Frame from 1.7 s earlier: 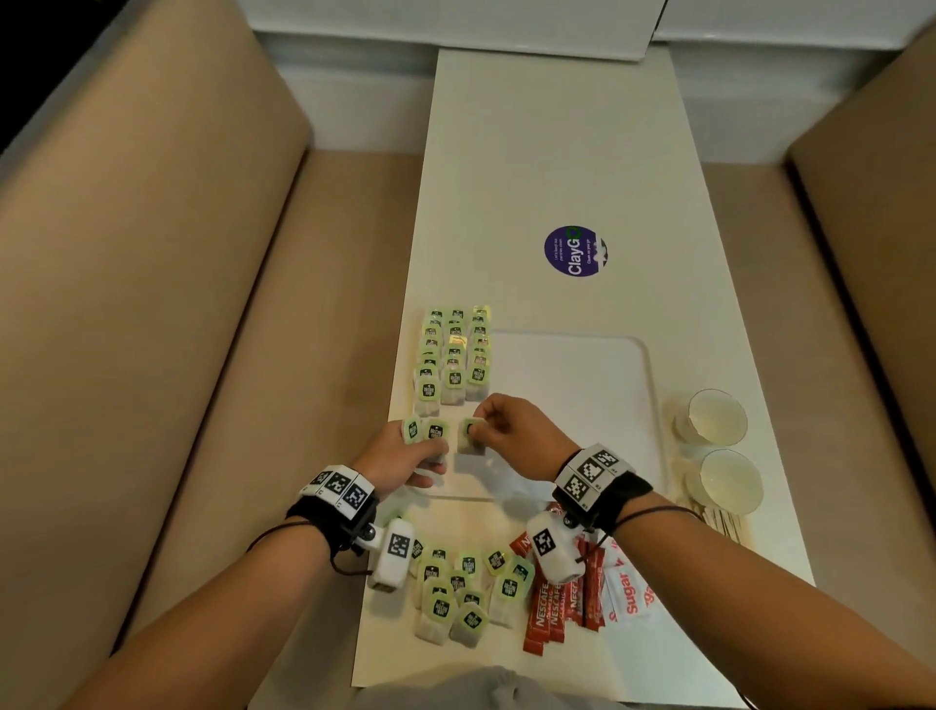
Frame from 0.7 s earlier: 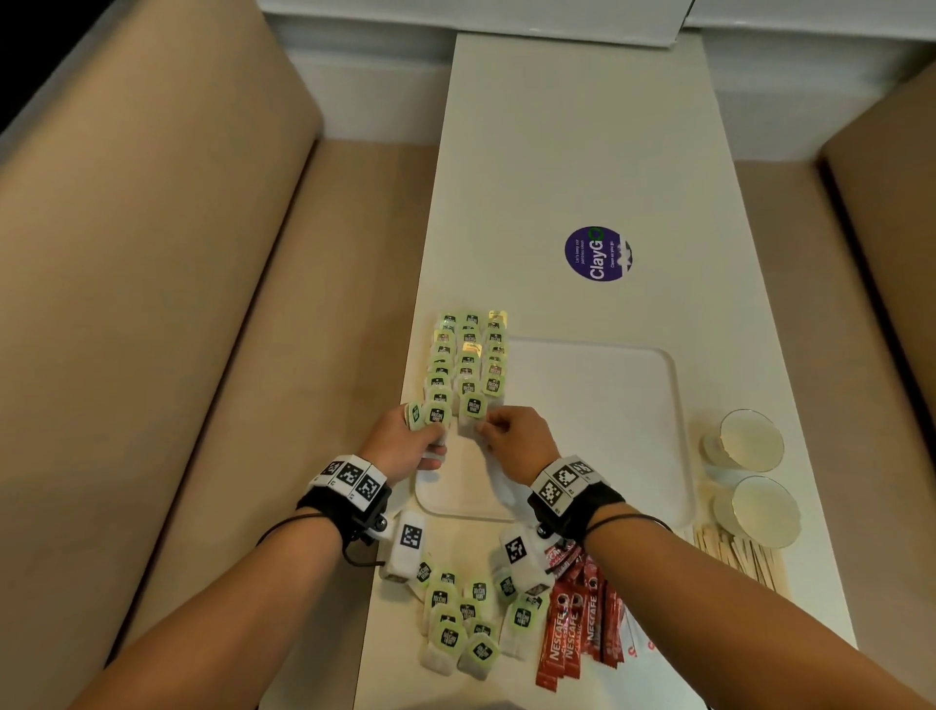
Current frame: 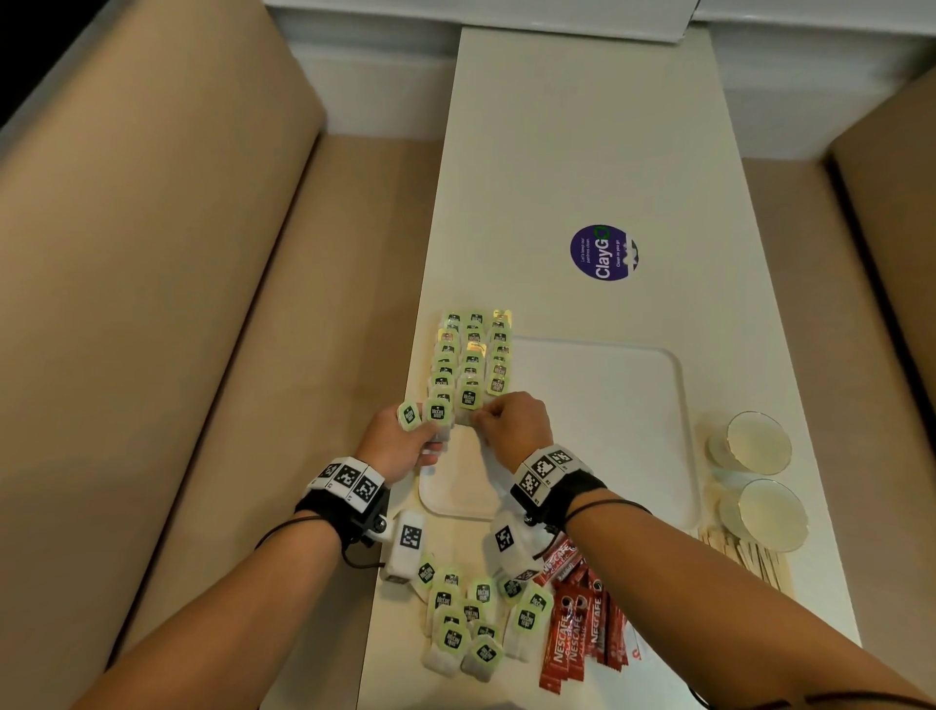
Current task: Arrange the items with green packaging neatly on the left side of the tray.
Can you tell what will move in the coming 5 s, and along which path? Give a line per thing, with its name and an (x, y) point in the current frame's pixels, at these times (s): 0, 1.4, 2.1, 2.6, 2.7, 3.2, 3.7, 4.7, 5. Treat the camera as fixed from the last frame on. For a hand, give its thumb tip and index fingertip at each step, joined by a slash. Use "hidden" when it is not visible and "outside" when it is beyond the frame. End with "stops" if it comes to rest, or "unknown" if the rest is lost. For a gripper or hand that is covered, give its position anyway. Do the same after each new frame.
green tea packet: (468, 400) (472, 401) (476, 412) (470, 405) (470, 404) (469, 399) (497, 404) stops
green tea packet: (408, 416) (416, 414) (408, 408) (411, 412) (409, 410) (427, 402) (422, 411) (429, 417) (415, 418)
left hand: (432, 428)/(442, 421) (428, 433)/(439, 432) (424, 419)/(432, 423) (426, 420)/(435, 423) (427, 419)/(435, 421) (451, 409)/(454, 404) (438, 430)/(444, 418) (443, 433)/(445, 422) (428, 431)/(430, 423)
right hand: (477, 414)/(479, 433) (478, 419)/(490, 435) (491, 430)/(492, 438) (476, 421)/(485, 425) (473, 424)/(486, 428) (475, 414)/(485, 433) (491, 415)/(513, 437) (457, 438)/(468, 457) (447, 436)/(463, 456)

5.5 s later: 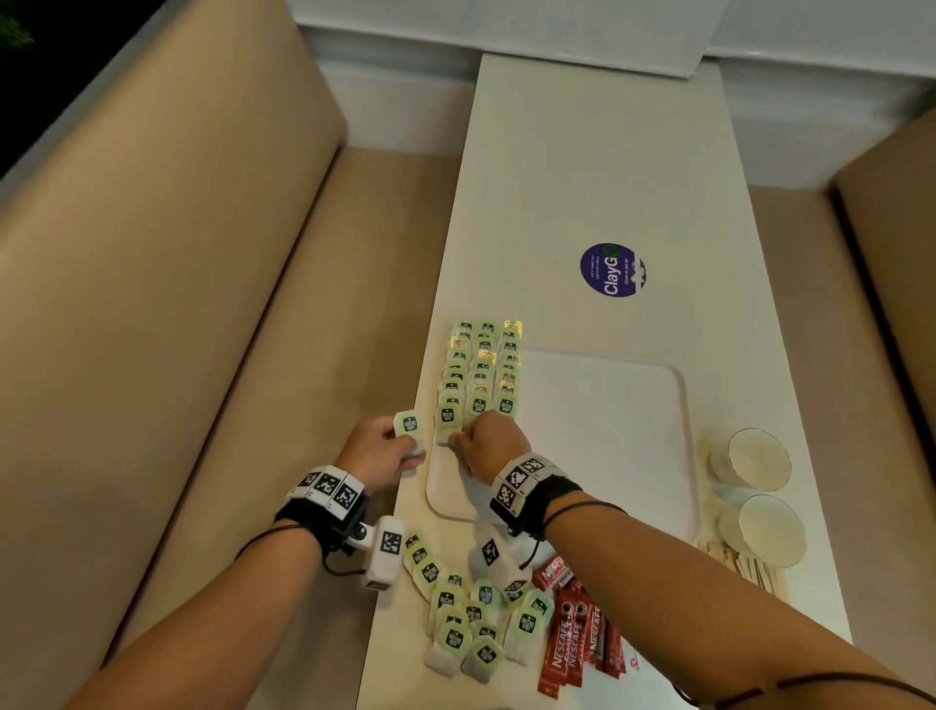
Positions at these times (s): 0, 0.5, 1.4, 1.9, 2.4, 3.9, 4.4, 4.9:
green tea packet: (408, 426) (447, 417) (479, 418) stops
green tea packet: (430, 574) (430, 574) (430, 574) (430, 574) (430, 574) (459, 513) (471, 484) (491, 444)
green tea packet: (418, 556) (418, 556) (418, 556) (418, 556) (418, 556) (445, 501) (436, 479) (445, 452)
green tea packet: (411, 542) (411, 542) (411, 542) (411, 542) (411, 542) (440, 489) (439, 462) (448, 436)
left hand: (413, 444)/(421, 434) (443, 433)/(443, 421) (441, 456)/(430, 445) (442, 447)/(431, 439) (421, 499)/(410, 489) (457, 539)/(466, 511) (467, 492)/(473, 487) (469, 462)/(472, 454)
right hand: (450, 436)/(461, 454) (449, 438)/(464, 456) (477, 438)/(497, 451) (480, 435)/(497, 450) (482, 484)/(491, 493) (452, 517)/(468, 526) (462, 486)/(483, 495) (494, 461)/(507, 484)

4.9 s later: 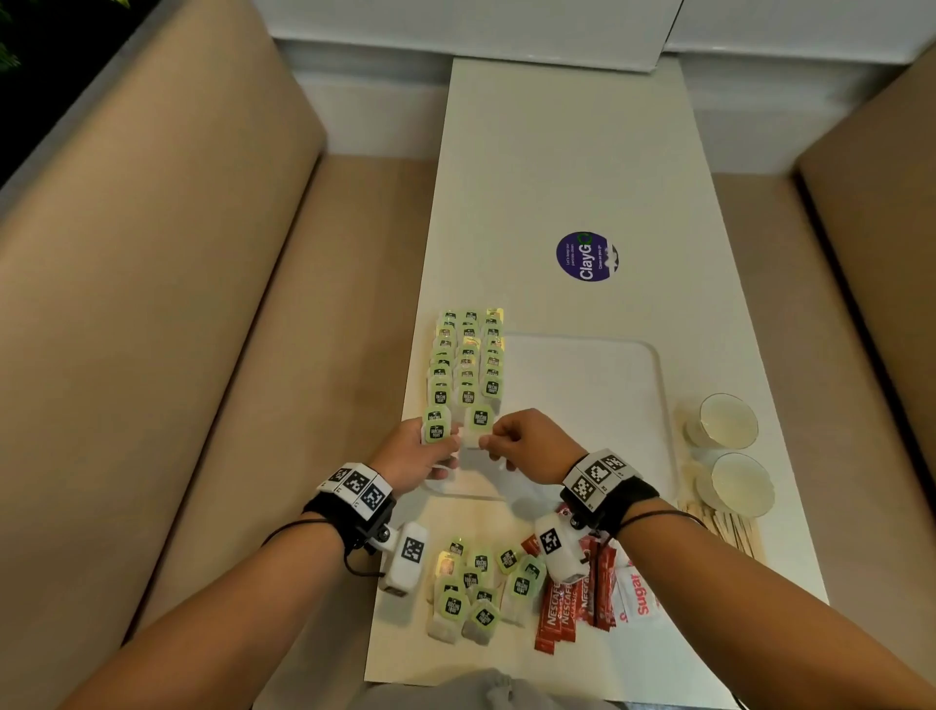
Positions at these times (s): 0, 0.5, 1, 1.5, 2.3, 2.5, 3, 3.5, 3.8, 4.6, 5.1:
green tea packet: (478, 422) (492, 404) stops
green tea packet: (436, 432) (447, 426) (451, 427) (459, 427) (439, 412) stops
green tea packet: (437, 416) (441, 412) (441, 414) (438, 419) (390, 406) (400, 411) (430, 411) (465, 410) stops
left hand: (458, 439)/(461, 431) (454, 438)/(461, 429) (453, 443)/(457, 441) (454, 446)/(458, 435) (399, 419)/(403, 423) (405, 419)/(410, 428) (433, 421)/(434, 421) (435, 425)/(435, 418) (424, 451)/(425, 455) (471, 558)/(464, 530) (475, 576)/(467, 569)
right hand: (482, 437)/(496, 458) (497, 417)/(506, 439) (495, 413)/(510, 441) (466, 431)/(476, 451) (449, 429)/(454, 451) (446, 429)/(456, 452) (441, 427)/(448, 447) (473, 427)/(486, 451) (471, 431)/(487, 455) (509, 559)/(506, 537) (523, 587)/(522, 562)

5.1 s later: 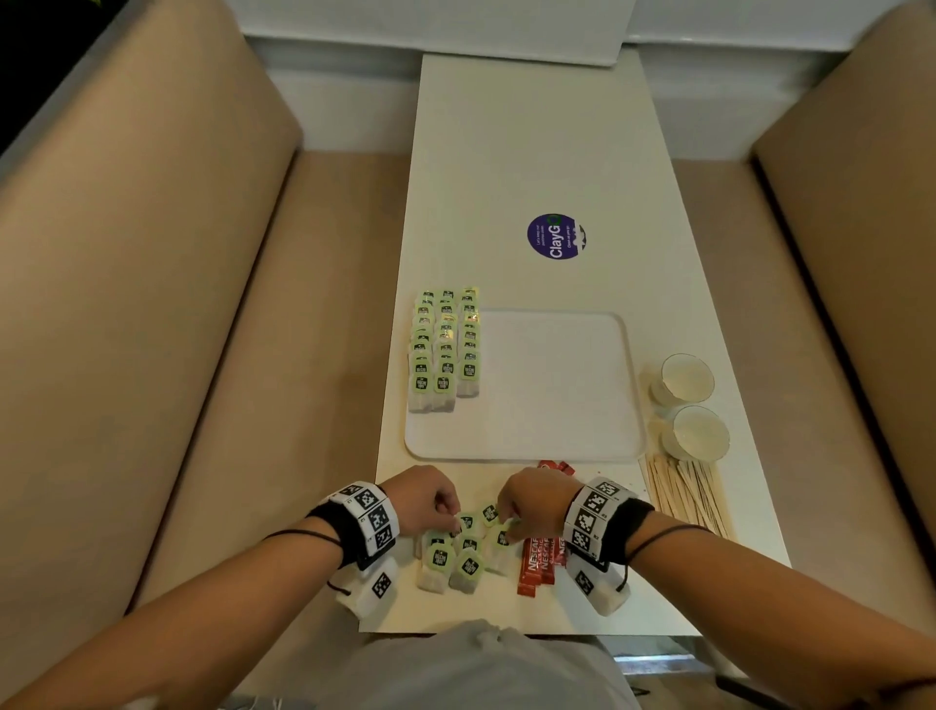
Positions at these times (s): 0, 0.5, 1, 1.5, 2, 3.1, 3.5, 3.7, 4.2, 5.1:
green tea packet: hidden (507, 489) (478, 433) (459, 424) (462, 411) (471, 387) (468, 382) stops
green tea packet: hidden hidden (461, 425) (442, 413) (443, 415) (425, 405) (423, 409) (422, 407) stops
green tea packet: hidden hidden hidden hidden hidden hidden hidden hidden (402, 408) (383, 412)
green tea packet: hidden (466, 500) (444, 464) (437, 460) (431, 457) (414, 442) (408, 449) hidden hidden hidden
left hand: (460, 529)/(451, 524) (468, 495)/(465, 497) (472, 448)/(483, 434) (465, 436)/(470, 426) (466, 429)/(472, 418) (422, 410)/(441, 408) (421, 411)/(436, 416) (422, 411)/(431, 421) (423, 405)/(426, 416) (380, 415)/(393, 421)
right hand: (504, 536)/(503, 517) (497, 498)/(494, 496) (481, 430)/(474, 424) (474, 421)/(477, 413) (465, 407)/(473, 418) (480, 402)/(485, 416) (476, 398)/(479, 411) (476, 395)/(482, 400) (427, 414)/(443, 436) (420, 425)/(429, 438)

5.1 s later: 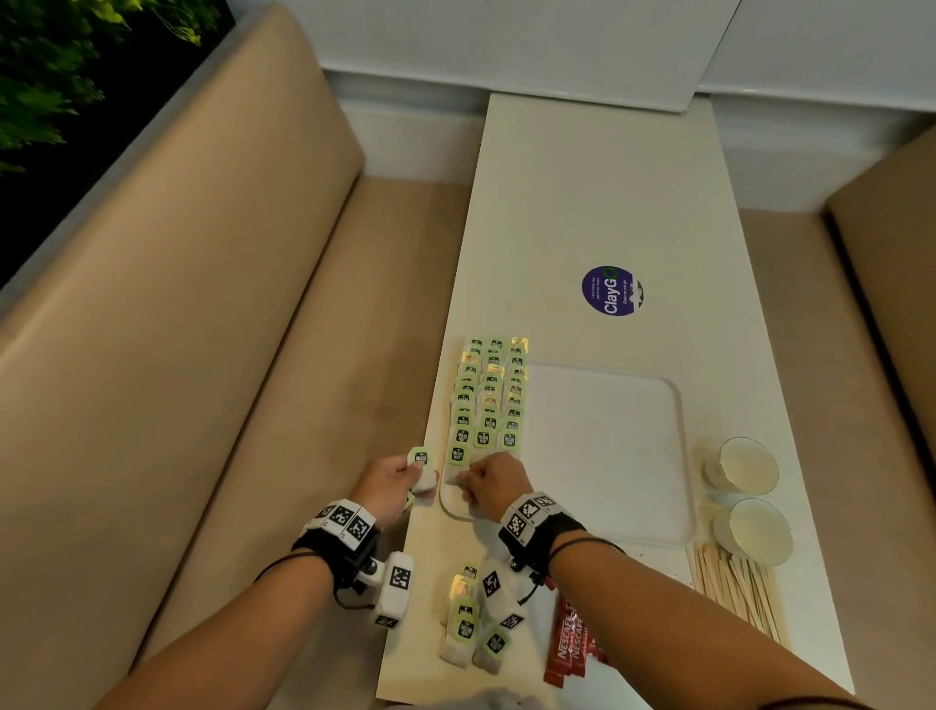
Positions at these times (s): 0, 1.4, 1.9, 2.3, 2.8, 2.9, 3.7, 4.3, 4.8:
green tea packet: (421, 463) (483, 455) stops
green tea packet: hidden (433, 504) (444, 498) (456, 494) (483, 461) (485, 456) (511, 460) stops
left hand: (418, 467)/(431, 474) (454, 493)/(454, 481) (448, 500)/(463, 471) (463, 496)/(474, 474) (475, 469)/(461, 481) (480, 467)/(466, 478) (465, 482)/(476, 475) (478, 501)/(474, 495) (475, 583)/(462, 549)
right hand: (457, 481)/(465, 497) (486, 476)/(495, 495) (473, 465)/(481, 475) (465, 490)/(466, 489) (484, 468)/(488, 463) (488, 475)/(502, 485) (513, 480)/(523, 499) (514, 481)/(524, 480) (509, 584)/(496, 551)

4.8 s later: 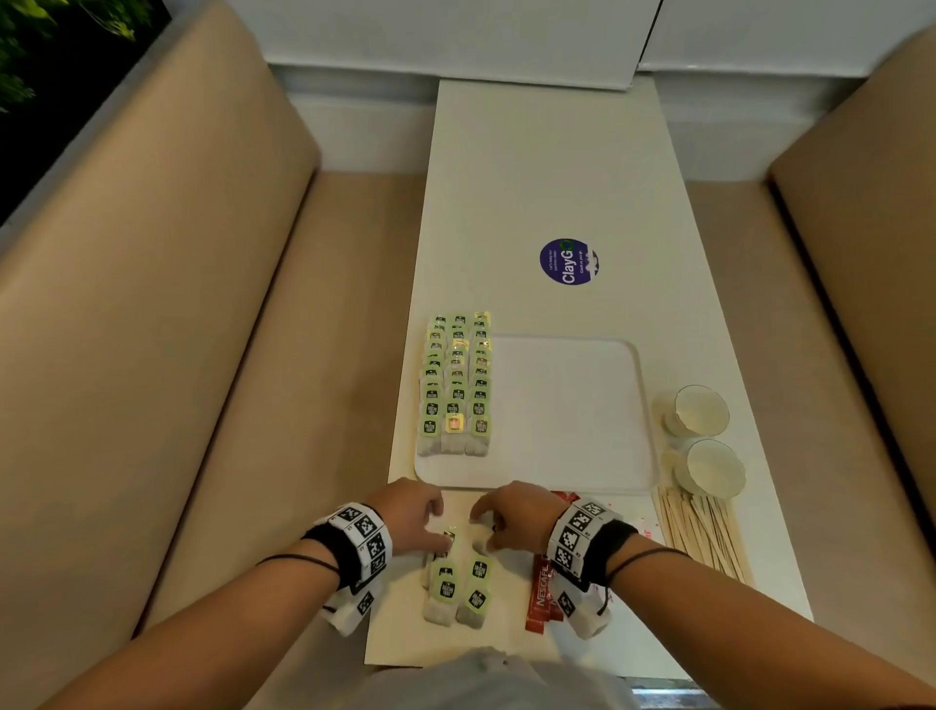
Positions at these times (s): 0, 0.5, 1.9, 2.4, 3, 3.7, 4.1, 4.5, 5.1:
green tea packet: (492, 534) (487, 542) (499, 516) (472, 481) (461, 467) (430, 442) (426, 439) stops
green tea packet: (446, 572) hidden (451, 511) (447, 481) (429, 469) (394, 472) (397, 474) (410, 468) (441, 445)
bunch of green tea packets: (445, 543) (443, 545) (435, 505) (436, 470) (420, 463) (377, 464) (374, 467) (375, 463) (398, 446)
left hand: (453, 544)/(439, 515) (447, 574)/(455, 524) (452, 505)/(443, 506) (467, 498)/(468, 473) (454, 470)/(453, 463) (396, 487)/(404, 473) (398, 485)/(404, 473) (409, 476)/(408, 465) (428, 455)/(426, 443)
right hand: (486, 542)/(472, 514) (498, 541)/(485, 523) (496, 518)/(486, 517) (475, 475)/(469, 458) (468, 483)/(482, 498) (440, 459)/(443, 474) (436, 462)/(445, 476) (430, 451)/(450, 478) (448, 455)/(460, 475)

